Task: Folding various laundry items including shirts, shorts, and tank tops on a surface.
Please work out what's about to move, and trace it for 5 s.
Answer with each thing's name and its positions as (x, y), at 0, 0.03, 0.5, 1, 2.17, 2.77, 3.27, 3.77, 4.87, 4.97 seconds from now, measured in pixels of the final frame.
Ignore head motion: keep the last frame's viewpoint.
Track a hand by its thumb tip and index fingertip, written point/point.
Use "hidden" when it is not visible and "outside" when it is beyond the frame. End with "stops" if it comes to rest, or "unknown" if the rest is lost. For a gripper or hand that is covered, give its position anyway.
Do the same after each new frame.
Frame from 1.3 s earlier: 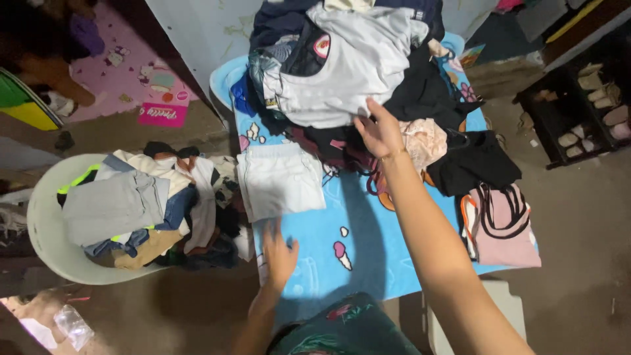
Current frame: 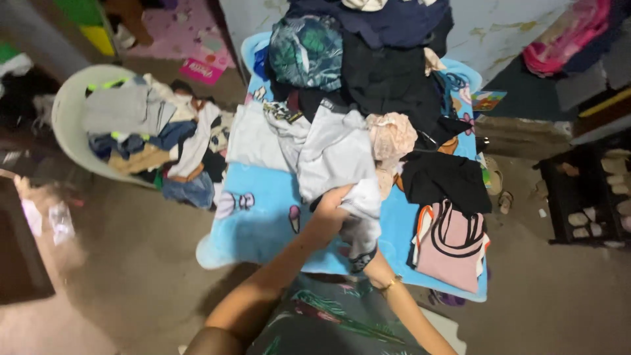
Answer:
light gray jersey shirt with black trim: (333, 168) (335, 169) (327, 209) (283, 188) (335, 135) (326, 207) (335, 207) (349, 215) (373, 205) (375, 204)
left hand: (354, 208)/(369, 191) (356, 208)/(371, 191) (280, 219)/(288, 212) (197, 130)/(211, 137) (167, 42)/(165, 45) (221, 223)/(225, 222) (238, 233)/(250, 220) (300, 246)/(299, 231) (255, 214)/(257, 223) (253, 219)/(256, 229)
right hand: (346, 244)/(348, 227) (346, 242)/(347, 227) (362, 212)/(355, 202) (377, 211)/(375, 187) (512, 107)/(510, 99) (388, 261)/(384, 252) (366, 234)/(365, 229) (308, 229)/(304, 224) (408, 159)/(396, 156) (412, 154)/(402, 154)

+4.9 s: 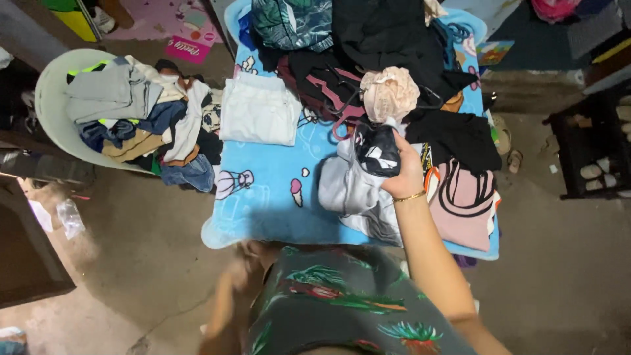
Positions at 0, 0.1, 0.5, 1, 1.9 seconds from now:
light gray jersey shirt with black trim: (363, 182) (364, 181) (353, 163) (369, 153) (371, 174)
left hand: (246, 201)/(250, 210) (245, 207)/(249, 216) (245, 222)/(252, 229) (242, 248)/(249, 252) (326, 156)/(312, 102)
right hand: (393, 131)/(380, 129) (397, 126)/(385, 127) (387, 84)/(368, 92) (359, 91)/(355, 98) (404, 144)/(412, 105)

